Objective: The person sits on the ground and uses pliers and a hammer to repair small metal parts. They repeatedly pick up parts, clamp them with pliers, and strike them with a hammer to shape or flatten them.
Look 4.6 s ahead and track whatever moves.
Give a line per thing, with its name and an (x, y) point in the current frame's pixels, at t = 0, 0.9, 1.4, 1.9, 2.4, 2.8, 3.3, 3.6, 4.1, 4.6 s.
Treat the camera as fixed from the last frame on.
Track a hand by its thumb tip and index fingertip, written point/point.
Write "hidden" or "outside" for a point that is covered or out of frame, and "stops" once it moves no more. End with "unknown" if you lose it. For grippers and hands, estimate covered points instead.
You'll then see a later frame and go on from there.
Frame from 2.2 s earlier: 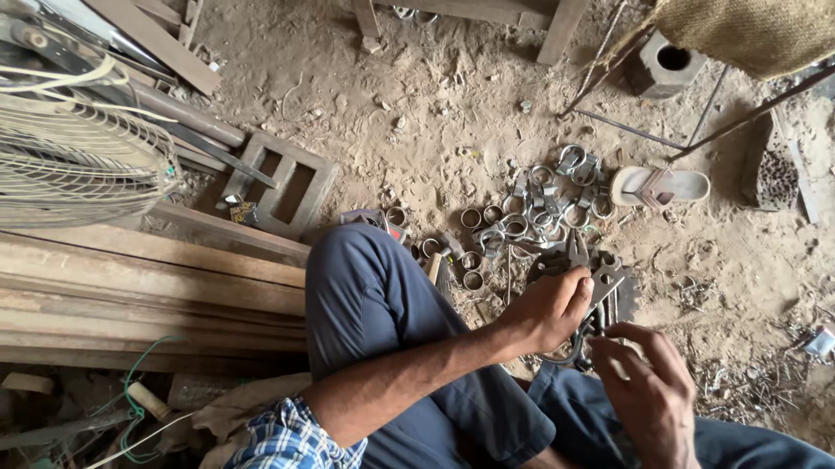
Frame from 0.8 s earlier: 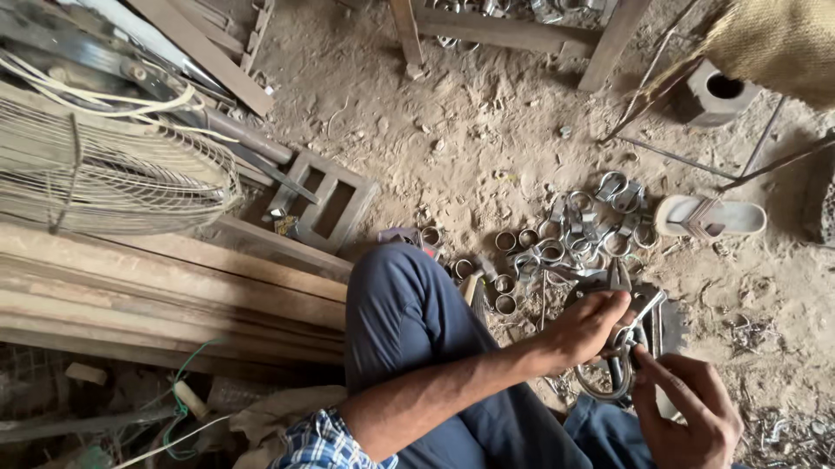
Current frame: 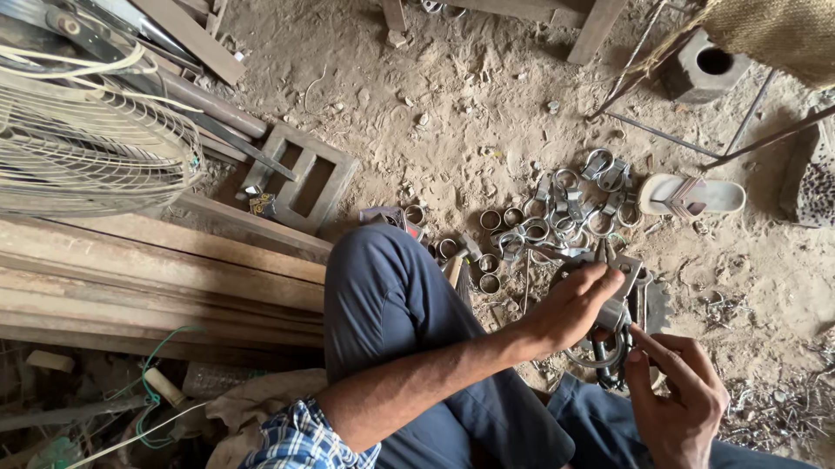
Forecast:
metal bracket with ring hook: (609, 313) (635, 309) (635, 309) (640, 310) (643, 311) (652, 317) (654, 319) (646, 319) (605, 322) (602, 317)
left hand: (615, 273)/(609, 282) (646, 332)/(629, 290) (652, 330)/(628, 278) (656, 335)/(633, 277) (655, 325)/(637, 281) (660, 337)/(647, 295) (659, 339)/(647, 298) (653, 338)/(654, 301) (610, 305)/(601, 316) (600, 313)/(589, 307)
right hand: (636, 350)/(640, 326) (641, 354)/(654, 346) (643, 354)/(657, 344) (650, 353)/(660, 344) (644, 352)/(655, 342) (658, 351)/(644, 357) (666, 341)/(646, 349) (655, 348)/(651, 355) (619, 355)/(625, 340) (627, 367)/(640, 352)

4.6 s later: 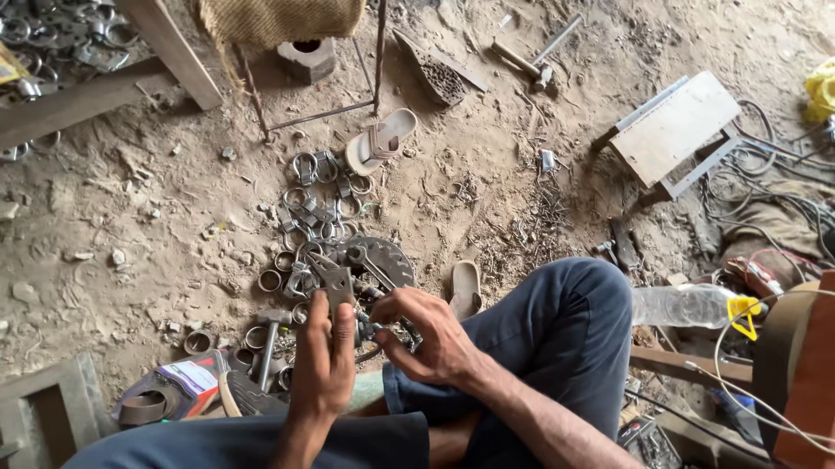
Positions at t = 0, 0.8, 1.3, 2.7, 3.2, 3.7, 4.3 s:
metal bracket with ring hook: (346, 310) (352, 304) (381, 298) (377, 287) (365, 298) (375, 290) (376, 292)
left hand: (346, 306)/(347, 301) (355, 303)/(358, 306) (380, 297)/(373, 281) (355, 290)/(362, 277) (350, 288)/(363, 283) (365, 290)/(378, 296) (355, 288)/(366, 285)
right hand: (380, 334)/(377, 315) (384, 341)/(388, 324) (407, 304)/(398, 303) (401, 314)/(405, 304) (384, 318)/(384, 313) (399, 302)/(407, 317) (392, 314)/(399, 315)

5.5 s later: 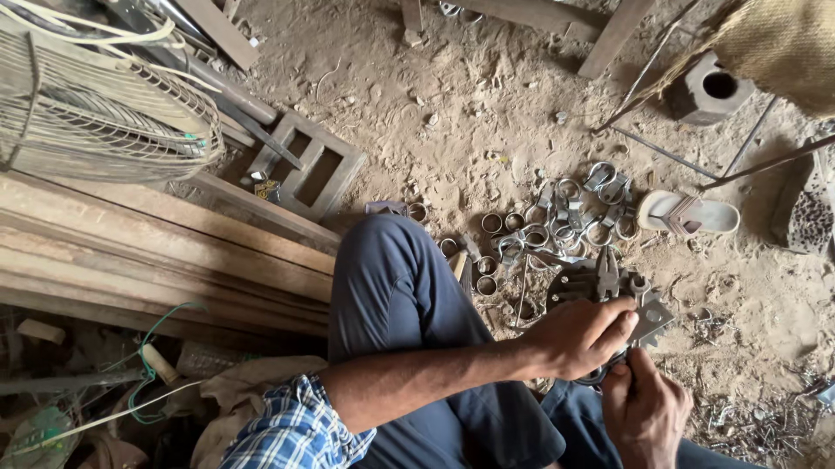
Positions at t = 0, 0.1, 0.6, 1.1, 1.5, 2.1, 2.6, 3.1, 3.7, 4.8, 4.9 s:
metal bracket with ring hook: (641, 328) (641, 327) (649, 330) (650, 344) (661, 342) (662, 345) (610, 296) (601, 294) (599, 295) (617, 350) (618, 352)
open-ended wrench: (639, 320) (639, 320) (639, 320) (639, 320) (639, 320) (639, 320) (639, 320) (639, 320) (640, 315) (683, 348) (685, 348)
left hand: (632, 320)/(631, 314) (633, 319)/(631, 315) (640, 328)/(638, 320) (661, 371)/(655, 330) (668, 379)/(678, 331) (653, 421)/(678, 325) (660, 324)/(608, 250) (611, 332)/(623, 298) (601, 331)/(621, 302) (598, 377)/(609, 357) (595, 380)/(607, 362)
right hand: (626, 359)/(626, 384) (628, 360)/(626, 386) (628, 361)/(623, 381) (657, 371)/(643, 359) (678, 370)/(656, 365) (723, 357)/(714, 341) (750, 374)/(763, 353) (643, 346)/(673, 315) (643, 347)/(675, 312) (687, 370)/(689, 347) (686, 368)/(688, 345)

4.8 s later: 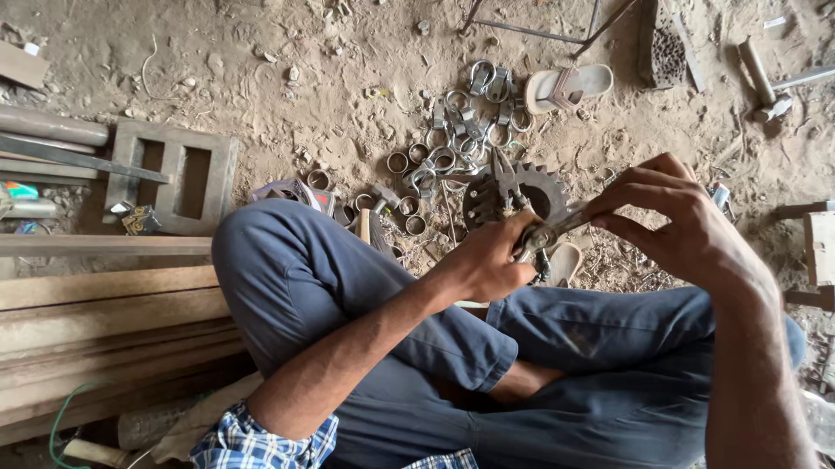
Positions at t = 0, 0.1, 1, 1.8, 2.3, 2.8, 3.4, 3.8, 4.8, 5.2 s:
metal bracket with ring hook: (534, 240) (536, 241) (533, 218) (541, 234) (517, 198) (529, 197) (550, 262) (536, 223) (524, 217) (535, 240)
open-ended wrench: (583, 215) (584, 215) (635, 220) (590, 218) (541, 236) (629, 236) (592, 239) (576, 216) (610, 216) (617, 217)
left hand: (525, 272)/(530, 249) (524, 275)/(529, 254) (522, 259)/(536, 220) (525, 270)/(539, 233) (513, 238)/(517, 194) (521, 240)/(528, 201) (527, 289)/(554, 239) (524, 261)/(528, 221) (527, 246)/(541, 218) (525, 265)/(540, 242)
right hand: (594, 233)/(590, 212) (593, 232)/(588, 210) (640, 227)/(647, 213) (609, 234)/(604, 206) (541, 240)/(556, 244) (630, 241)/(647, 238) (613, 249)/(606, 219) (596, 225)/(607, 203) (610, 220)/(619, 205) (619, 232)/(637, 206)

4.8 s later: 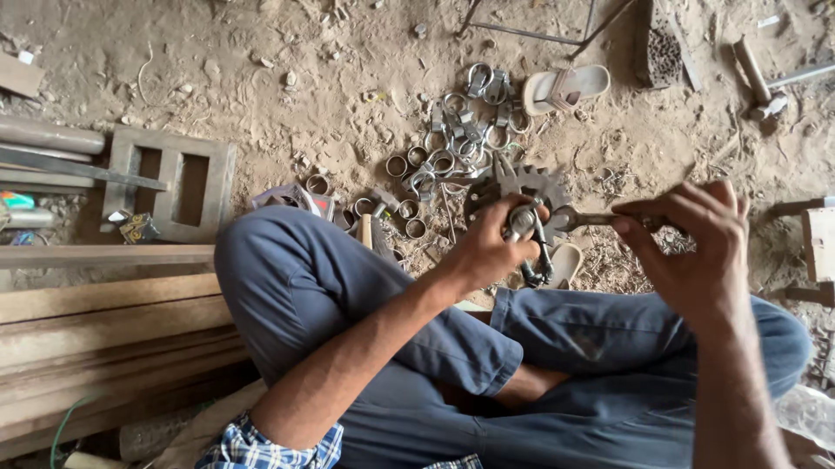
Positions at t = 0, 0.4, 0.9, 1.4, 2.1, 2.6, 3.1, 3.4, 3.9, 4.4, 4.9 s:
metal bracket with ring hook: (524, 221) (536, 244) (543, 255) (552, 272) (509, 201) (494, 185) (491, 167) (485, 177) (492, 191) (500, 190) (482, 175)
open-ended wrench: (611, 220) (618, 222) (591, 232) (593, 239) (534, 240) (698, 211) (660, 216) (650, 217) (691, 224) (602, 233) (614, 213)
left hand: (529, 250)/(541, 222) (527, 269)/(541, 246) (528, 281)/(544, 262) (525, 306)/(553, 263) (508, 231)/(506, 194) (514, 194)/(511, 202) (494, 165)/(498, 181) (502, 169)/(493, 193) (512, 182)/(505, 186) (492, 182)/(497, 179) (477, 165)/(485, 164)
right hand: (610, 223)/(619, 209) (619, 235)/(637, 210) (600, 245)/(602, 221) (586, 262)/(587, 240) (530, 247)/(540, 248) (677, 221)/(674, 226) (669, 219)/(648, 222) (652, 221)/(638, 214) (679, 226)/(660, 228) (605, 227)/(583, 222) (618, 216)/(598, 208)

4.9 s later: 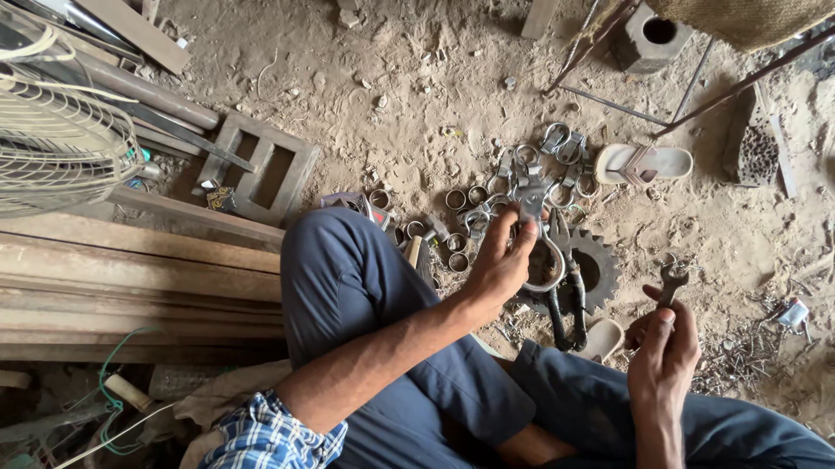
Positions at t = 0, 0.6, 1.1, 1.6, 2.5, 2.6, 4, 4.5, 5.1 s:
metal bracket with ring hook: (536, 232) (543, 238) (544, 250) (541, 257) (546, 258) (545, 260) (549, 278) (546, 273) (554, 266)
open-ended wrench: (663, 302) (663, 300) (663, 295) (662, 304) (736, 318) (706, 328) (608, 327) (639, 313) (659, 303)
left hand: (533, 221)/(541, 222) (543, 230)/(549, 231) (535, 239)/(550, 241) (521, 280)/(549, 242) (540, 248)/(557, 251) (543, 248)/(558, 254) (552, 246)/(553, 248) (540, 228)/(550, 251) (580, 258)/(568, 260)
right hand: (667, 307)/(647, 292) (662, 304)/(648, 289) (653, 307)/(650, 292) (642, 306)/(648, 290) (684, 332)/(743, 321) (688, 335)/(725, 329) (639, 315)/(658, 298) (623, 315)/(652, 285) (648, 306)/(646, 286)

